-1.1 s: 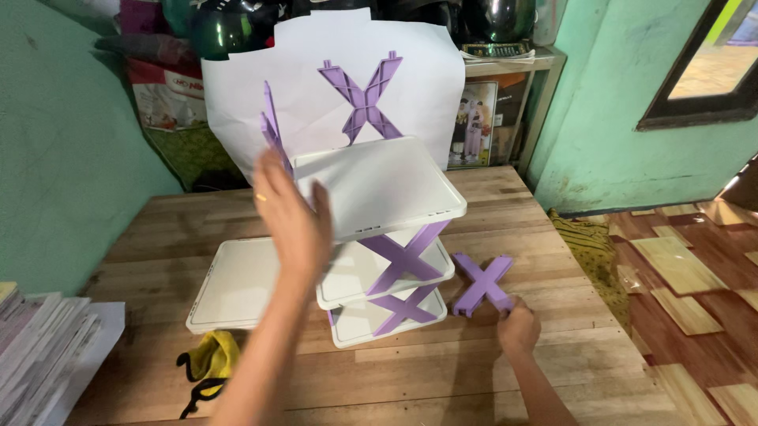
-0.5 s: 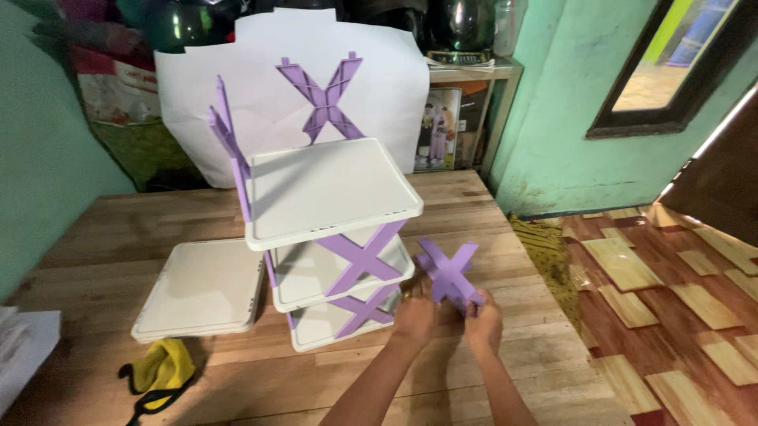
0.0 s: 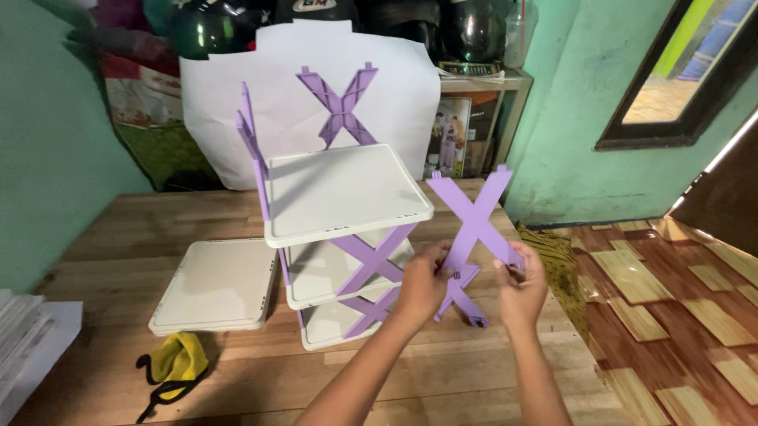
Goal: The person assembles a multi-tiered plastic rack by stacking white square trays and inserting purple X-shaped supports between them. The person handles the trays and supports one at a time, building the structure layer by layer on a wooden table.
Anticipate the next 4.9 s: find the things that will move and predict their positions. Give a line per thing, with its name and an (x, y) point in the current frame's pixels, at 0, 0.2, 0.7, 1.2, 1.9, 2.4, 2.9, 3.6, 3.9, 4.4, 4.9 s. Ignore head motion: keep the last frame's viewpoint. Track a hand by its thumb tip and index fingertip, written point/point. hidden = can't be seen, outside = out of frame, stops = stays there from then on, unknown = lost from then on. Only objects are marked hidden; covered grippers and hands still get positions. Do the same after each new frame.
purple X-shaped support: (475, 220) (445, 187) (364, 170) (371, 171) (374, 173) (377, 177) (374, 176) (343, 181) (341, 181) (344, 179) (348, 181)
left hand: (449, 271)/(449, 248) (412, 246)/(414, 220) (328, 218)/(326, 201) (330, 216)/(328, 201) (332, 218)/(330, 203) (333, 222)/(332, 205) (330, 224)/(328, 208) (296, 230)/(297, 209) (320, 255)/(295, 206) (315, 251)/(295, 208) (308, 246)/(297, 208)
right hand: (494, 265)/(506, 245) (473, 236)/(483, 211) (405, 209)/(405, 196) (406, 210)/(407, 201) (411, 212)/(411, 199) (412, 212)/(411, 200) (410, 226)/(417, 201) (367, 244)/(394, 207) (324, 246)/(312, 203) (331, 231)/(304, 201) (330, 229)/(305, 205)

